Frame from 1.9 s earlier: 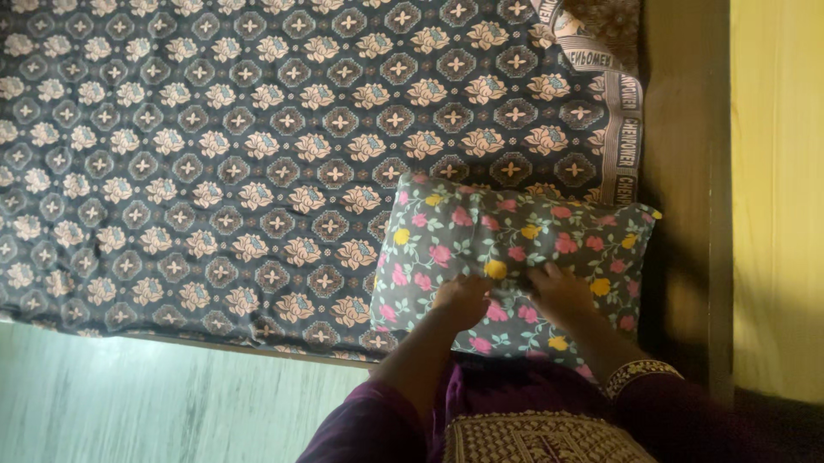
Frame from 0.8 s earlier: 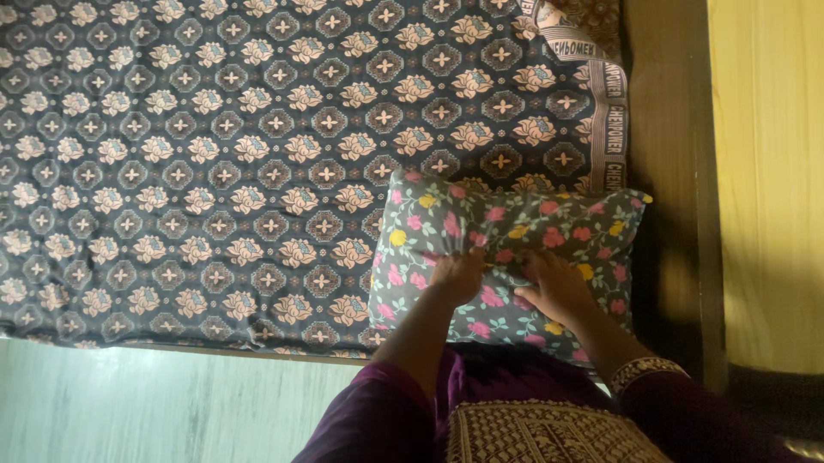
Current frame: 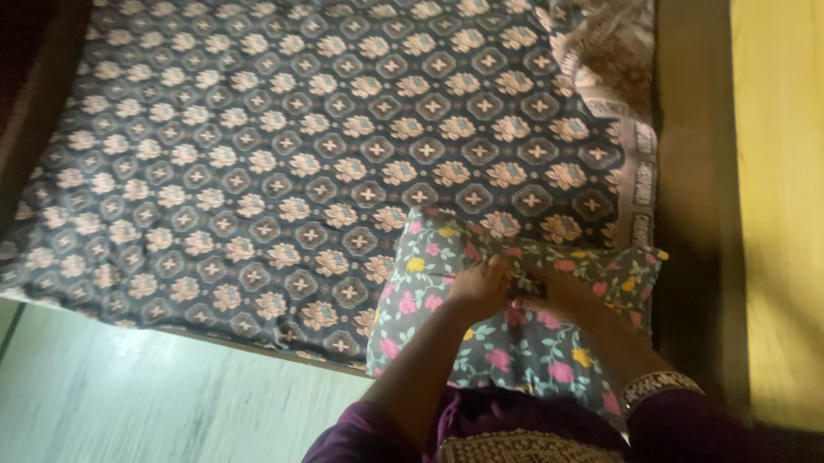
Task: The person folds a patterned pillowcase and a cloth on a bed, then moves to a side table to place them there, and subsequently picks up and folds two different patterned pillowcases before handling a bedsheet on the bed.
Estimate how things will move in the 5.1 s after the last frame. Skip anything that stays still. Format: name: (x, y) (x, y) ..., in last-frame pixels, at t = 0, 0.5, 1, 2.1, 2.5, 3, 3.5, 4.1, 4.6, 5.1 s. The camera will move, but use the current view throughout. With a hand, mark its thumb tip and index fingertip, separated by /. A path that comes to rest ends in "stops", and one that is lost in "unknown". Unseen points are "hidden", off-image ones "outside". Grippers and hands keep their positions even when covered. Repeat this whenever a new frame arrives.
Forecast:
grey floral pillow: (512, 313) (507, 278) (502, 260) (440, 242) (433, 187) (330, 185) (261, 277) outside outside outside
left hand: (506, 275)/(502, 266) (475, 230)/(474, 224) (410, 230)/(339, 212) (396, 227)/(339, 194) (272, 284)/(238, 236) (158, 301)/(186, 275) (221, 412)/(132, 442) outside outside outside
right hand: (515, 304)/(521, 280) (501, 244)/(505, 239) (527, 175)/(530, 187) (595, 144)/(576, 138) (537, 102)/(513, 104) (441, 103)/(417, 98) (329, 138)/(301, 146) (181, 353)/(161, 314) outside outside

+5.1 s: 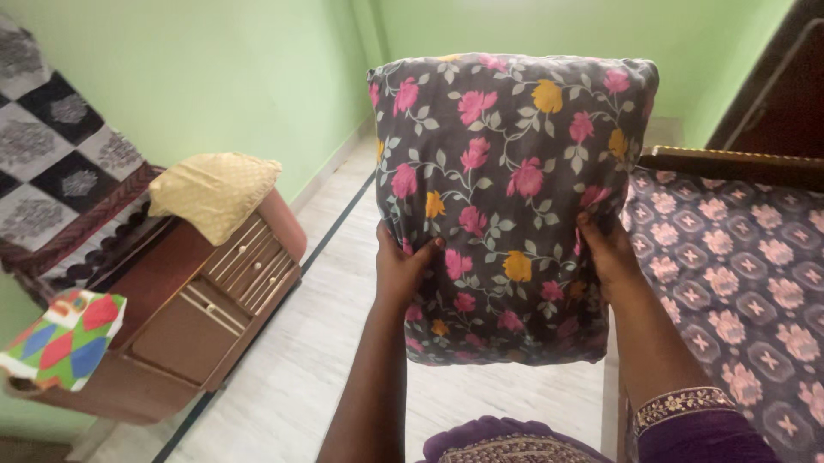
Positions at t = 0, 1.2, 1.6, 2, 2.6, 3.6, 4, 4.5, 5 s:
grey floral pillow: (506, 212) (384, 205) (329, 188) (311, 174) (298, 148) (209, 127) (192, 116) (177, 124) (167, 140)
left hand: (441, 242)/(399, 219) (337, 245)/(295, 236) (276, 226)/(238, 217) (264, 203)/(229, 196) (263, 173)/(231, 174) (169, 134)/(139, 138) (155, 122)/(130, 131) (142, 127)/(121, 140) (129, 139)/(117, 151)
right hand: (583, 219)/(584, 198) (441, 183)/(436, 180) (382, 170)/(383, 168) (359, 153)/(360, 154) (333, 117)/(334, 120) (241, 97)/(249, 106) (209, 78)/(218, 89) (183, 84)/(195, 97) (165, 98)/(181, 110)

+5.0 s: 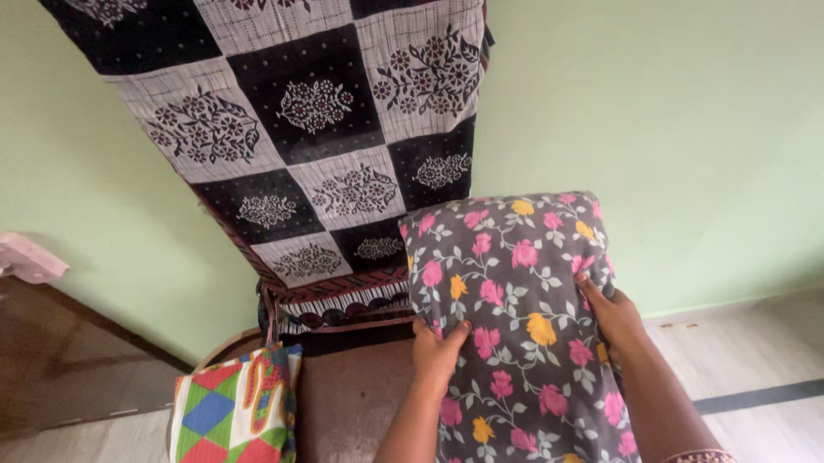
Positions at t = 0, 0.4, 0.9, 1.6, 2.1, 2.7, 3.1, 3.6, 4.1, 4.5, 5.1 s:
grey floral pillow: (518, 334) (511, 325) (511, 337) (536, 368) stops
left hand: (465, 323)/(434, 312) (475, 318)/(446, 308) (476, 324)/(445, 323) (540, 287)/(508, 242) (628, 333)/(585, 264) outside/(777, 352) outside outside outside outside outside
right hand: (583, 276)/(583, 290) (565, 273)/(584, 290) (567, 282)/(592, 293) (583, 301)/(621, 269) (671, 356)/(736, 325) outside outside outside unknown

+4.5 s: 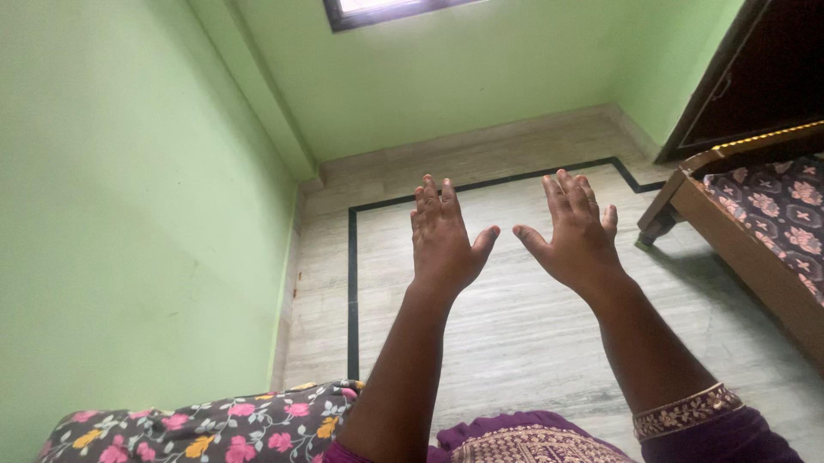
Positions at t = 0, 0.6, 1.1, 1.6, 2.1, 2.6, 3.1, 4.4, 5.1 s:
left hand: (496, 229)/(440, 181) (521, 239)/(477, 183) (591, 233)/(552, 167) (730, 227)/(686, 153) outside outside outside outside unknown
right hand: (517, 230)/(550, 178) (549, 248)/(596, 202) (629, 242)/(697, 200) (774, 245)/outside outside outside outside unknown

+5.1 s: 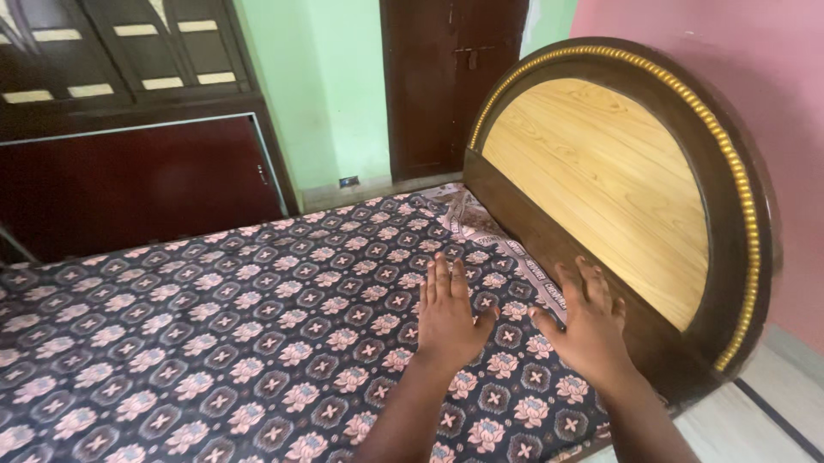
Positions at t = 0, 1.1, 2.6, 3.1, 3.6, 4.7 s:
dark lotus-patterned bedsheet: (270, 334) (270, 334) (313, 329) (321, 243) (347, 213) (347, 221)
left hand: (493, 309)/(452, 261) (453, 252)/(425, 234) (449, 299)/(435, 294) (479, 276)/(459, 261) (482, 222)/(465, 210) (469, 234)/(469, 229)
right hand: (534, 314)/(563, 267) (472, 255)/(474, 231) (487, 331)/(491, 330) (467, 249)/(466, 252) (490, 208)/(483, 202) (481, 240)/(469, 219)

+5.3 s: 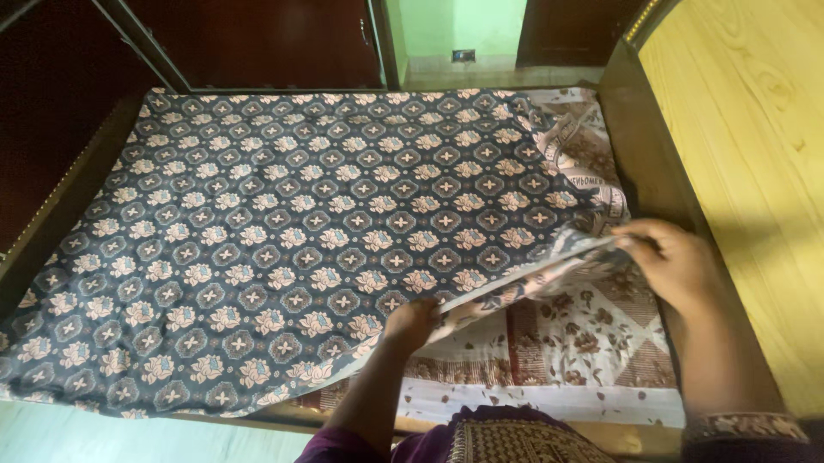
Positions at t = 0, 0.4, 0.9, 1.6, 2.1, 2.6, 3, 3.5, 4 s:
dark lotus-patterned bedsheet: (328, 219) (328, 219) (330, 210) (328, 197) (341, 182) (321, 193) (321, 212) (324, 209) (338, 202)
left hand: (438, 315)/(436, 314) (421, 294)/(419, 291) (455, 283)/(449, 283) (405, 284)/(407, 286) (321, 301)/(325, 300) (352, 271)/(357, 265) (375, 286)/(372, 273) (289, 313)/(297, 314) (328, 270)/(332, 248)
right hand: (623, 243)/(620, 233) (658, 245)/(659, 235) (461, 304)/(462, 274) (476, 280)/(471, 274) (532, 241)/(528, 230) (469, 228)/(467, 214) (411, 269)/(388, 249) (489, 245)/(470, 233) (431, 270)/(423, 239)

